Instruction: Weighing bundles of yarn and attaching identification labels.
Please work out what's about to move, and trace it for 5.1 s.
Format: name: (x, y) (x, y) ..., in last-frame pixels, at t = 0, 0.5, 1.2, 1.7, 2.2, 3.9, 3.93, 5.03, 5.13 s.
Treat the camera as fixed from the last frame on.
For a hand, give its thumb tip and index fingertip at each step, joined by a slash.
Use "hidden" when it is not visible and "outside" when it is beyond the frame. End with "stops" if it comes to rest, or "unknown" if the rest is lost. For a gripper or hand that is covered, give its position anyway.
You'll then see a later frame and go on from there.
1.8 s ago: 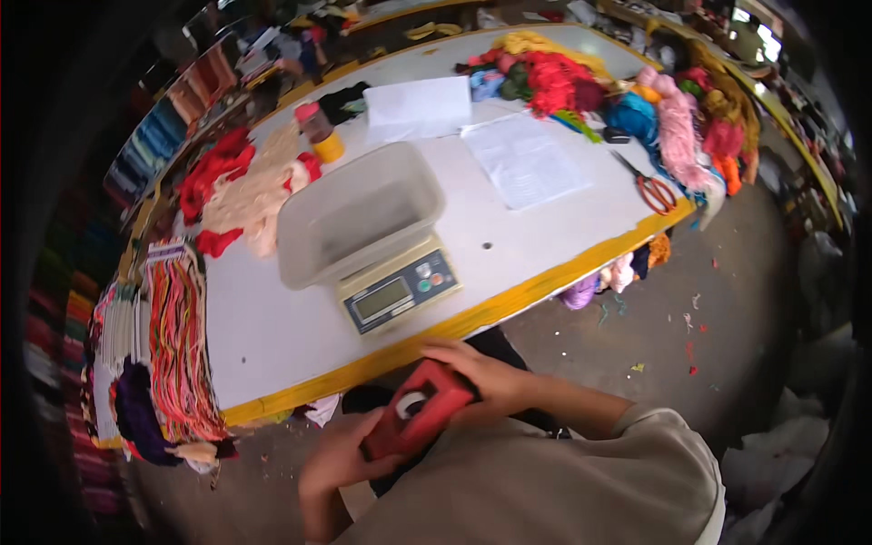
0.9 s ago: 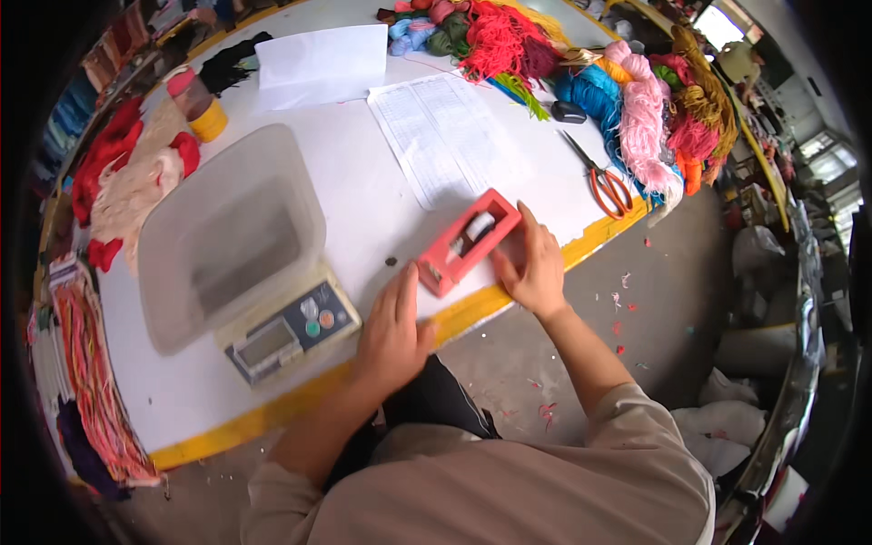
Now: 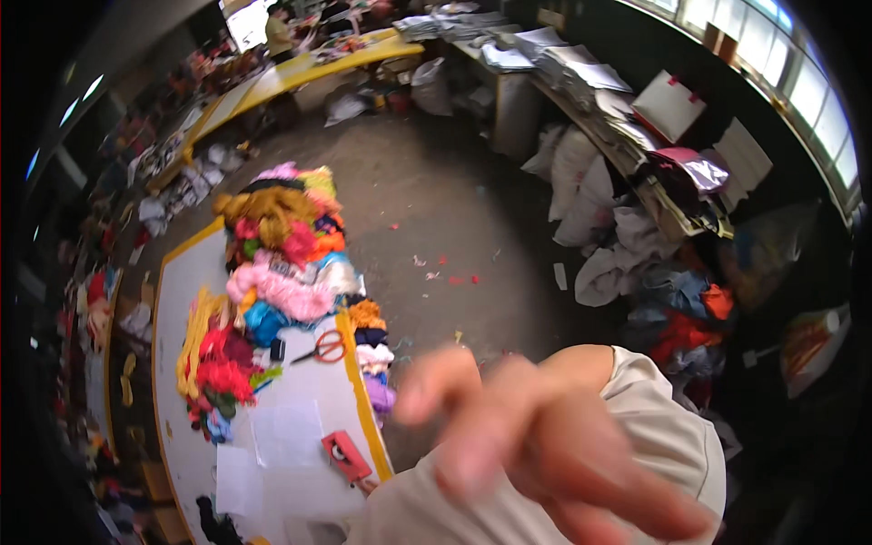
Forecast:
purple plastic-wrapped packet: (702, 172) (702, 172) (702, 172) (707, 171) (704, 130) hidden hidden hidden hidden
white sheet of numbered labels: hidden hidden hidden hidden hidden (516, 97) (504, 100) (291, 342) (282, 348)
left hand: (399, 461)/(366, 456) (437, 367)/(420, 354) (559, 178)/(560, 165) (680, 194)/(700, 180) (683, 137)/(686, 132) (499, 157)/(499, 166) (487, 163)/(489, 175) (289, 369)/(300, 331) (271, 399)/(274, 364)
right hand: (556, 510)/(462, 489) (772, 167)/(740, 119) (735, 106)/(684, 75) (713, 210)/(712, 219) (717, 191)/(724, 188) (525, 73)/(506, 66) (509, 76)/(489, 70) (262, 319)/(252, 333) (255, 332)/(245, 348)

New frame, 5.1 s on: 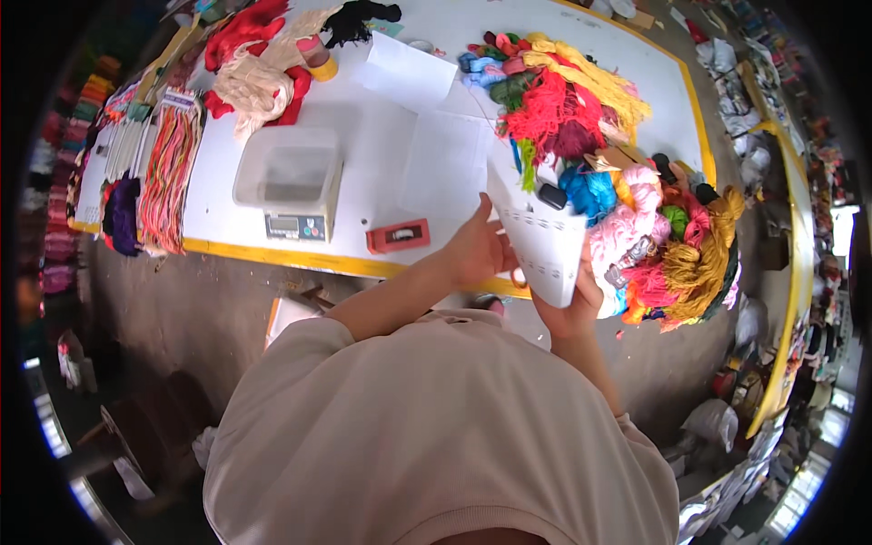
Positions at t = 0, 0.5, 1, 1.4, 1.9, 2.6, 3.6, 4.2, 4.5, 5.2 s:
red tape dispenser: (398, 237) (398, 237) (398, 237) (413, 240) (426, 235) (382, 200) stops
white sheet of numbered labels: (548, 252) (433, 170) (397, 187) (391, 183) (392, 194) (388, 230) stops
left hand: (491, 200)/(534, 224) (405, 132)/(415, 117) (383, 226)/(383, 220) (374, 248)/(375, 229) (371, 281)/(376, 248) (227, 223)/(222, 203) (228, 212)/(225, 198) (316, 266)/(321, 256) (319, 258)/(322, 253) (291, 297)/(291, 291)
right hand: (580, 264)/(567, 220) (444, 274)/(452, 266) (383, 267)/(390, 269) (408, 228)/(452, 250) (423, 234)/(463, 215) (452, 248)/(478, 236) (392, 316)/(408, 319) (373, 325)/(384, 325) (377, 314)/(387, 314) (381, 302)/(395, 293)

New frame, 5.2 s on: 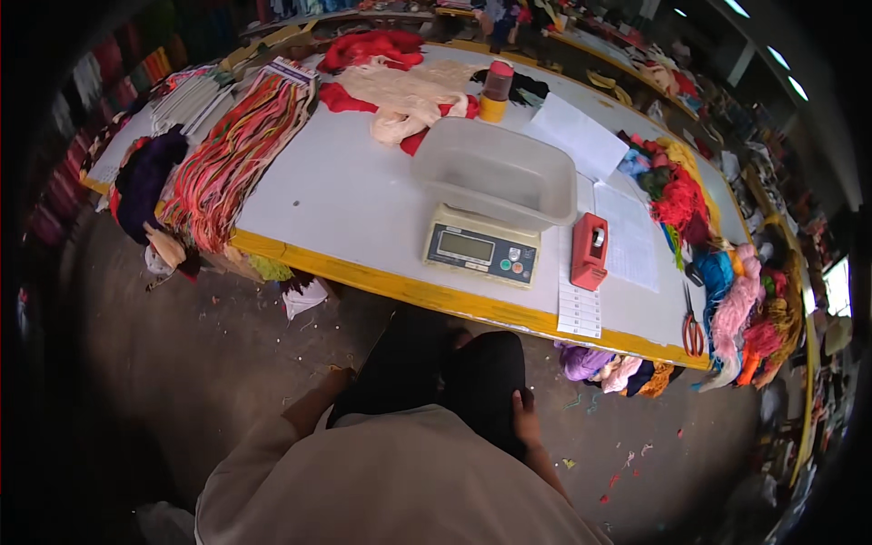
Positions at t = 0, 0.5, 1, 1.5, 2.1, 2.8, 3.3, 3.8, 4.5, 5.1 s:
large cream yarn skein: (402, 87) (402, 87) (404, 94) (318, 55) (224, 319) (379, 304) (323, 263) (351, 279) (271, 294) (244, 232)
printed paper form: (628, 238) (628, 238) (628, 238) (628, 238) (628, 238) (628, 238) (628, 238) (621, 218) (362, 316) (319, 189)
creased white paper sheet: (576, 135) (576, 135) (576, 135) (576, 135) (576, 135) (576, 135) (576, 135) (582, 133) (520, 173) (358, 115)
left hand: (355, 381)/(352, 373) (365, 163)/(365, 155) (440, 127)/(444, 124) (305, 6)/(317, 12) (188, 380)/(255, 309) (337, 334)/(383, 323) (369, 249)/(368, 242) (390, 272)/(389, 269) (334, 284)/(316, 238) (277, 206)/(278, 205)
right hand: (511, 397)/(521, 388) (471, 390)/(489, 366) (485, 390)/(505, 374) (486, 390)/(505, 372) (262, 358)/(243, 336) (409, 335)/(399, 337) (620, 217)/(626, 202) (638, 159)/(639, 157) (311, 223)/(277, 226) (473, 284)/(478, 255)

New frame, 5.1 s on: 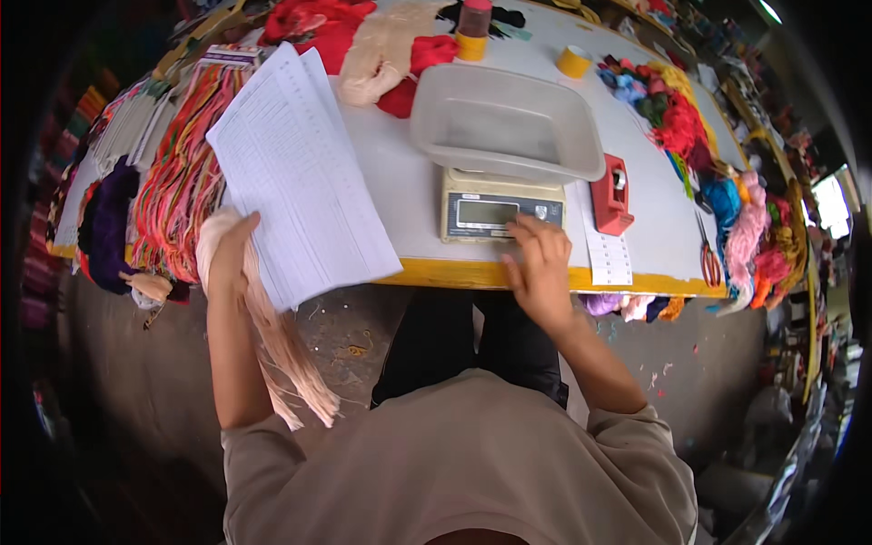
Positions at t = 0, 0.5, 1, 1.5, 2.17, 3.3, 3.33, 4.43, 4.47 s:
large cream yarn skein: (225, 252) (230, 233) (380, 318) (371, 302) (288, 247) (246, 223) (247, 222) (429, 287) (434, 285)
printed paper form: (300, 184) (354, 171) stops
left hand: (255, 215)/(254, 211) (248, 190)/(241, 182) (438, 366)/(450, 273) (404, 334)/(404, 230) (168, 214)/(266, 136) (61, 155)/(123, 77) (59, 157)/(119, 77) (494, 315)/(489, 252) (491, 304)/(492, 250)
right hand: (507, 257)/(510, 226) (534, 249)/(542, 213) (509, 276)/(511, 248) (442, 314)/(436, 296) (406, 306)/(398, 297) (400, 370)/(392, 363) (392, 361)/(380, 352) (471, 303)/(474, 286) (477, 300)/(481, 284)

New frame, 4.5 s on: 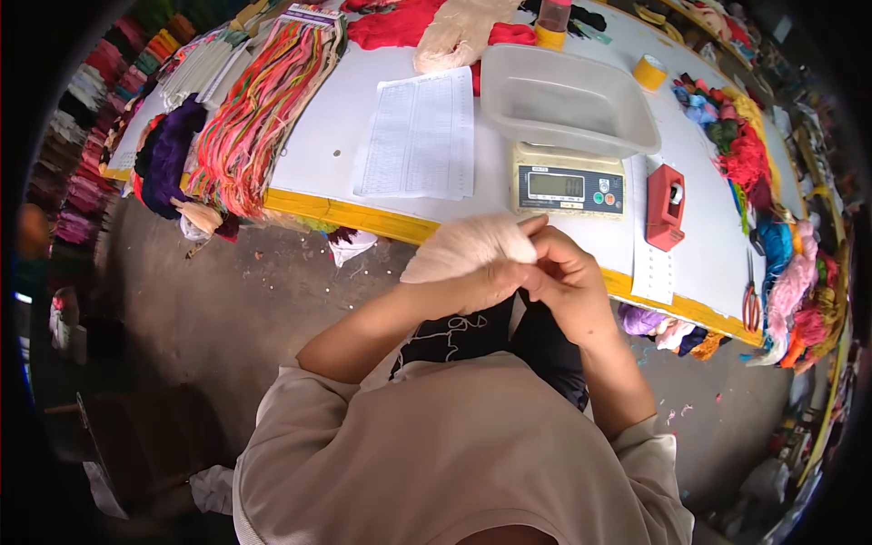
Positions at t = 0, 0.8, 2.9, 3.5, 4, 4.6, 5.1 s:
large cream yarn skein: (470, 248) (470, 240) (319, 250) (451, 244) (461, 252) (401, 235) (529, 295)
thin cream yarn bundle: hidden (544, 223) (607, 70) (581, 112) (581, 112) (706, 202) (619, 335)
left hand: (522, 275)/(535, 227) (530, 246)/(552, 223) (321, 256)/(342, 286) (512, 242)/(524, 257) (517, 244)/(536, 230) (390, 229)/(449, 159) (587, 320)/(611, 297)
right hand: (510, 272)/(517, 257) (552, 247)/(551, 246) unknown

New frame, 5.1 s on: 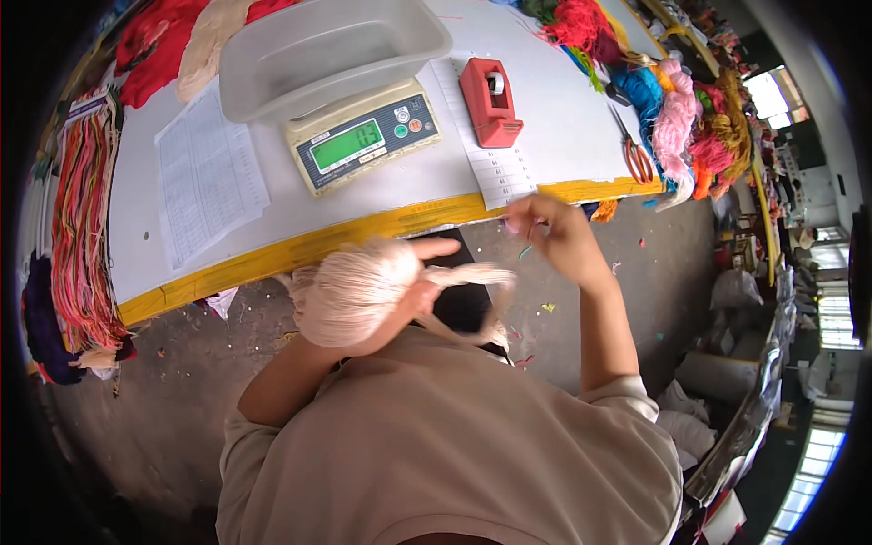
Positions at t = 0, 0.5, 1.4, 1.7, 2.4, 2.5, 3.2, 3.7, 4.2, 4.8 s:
large cream yarn skein: (354, 290) (354, 281) (351, 272) (354, 272) (311, 286) (317, 293) (318, 269) (143, 340) (158, 331) (228, 270)
thin cream yarn bundle: (466, 297) (469, 295) (455, 295) (451, 300) (422, 306) (427, 303) (424, 293) (378, 317) (321, 408) (321, 408)
small white label strip: hidden hidden (543, 213) (511, 220) (392, 249) (387, 244) (408, 249) hidden hidden hidden
left hand: (432, 283)/(450, 241) (417, 275)/(428, 254) (416, 261)/(426, 233) (430, 274)/(432, 220) (378, 276)/(380, 206) (384, 269)/(387, 222) (388, 247)/(386, 253) (142, 328)/(158, 322) (127, 427)/(185, 197) (278, 240)/(285, 178)
right hand: (517, 228)/(511, 216) (523, 218)/(531, 199) (548, 212)/(554, 211) (518, 260)/(514, 253) (398, 257)/(381, 235) (403, 254)/(389, 224) (404, 259)/(401, 222) (542, 295)/(545, 294) (239, 316)/(223, 284) (304, 227)/(301, 221)

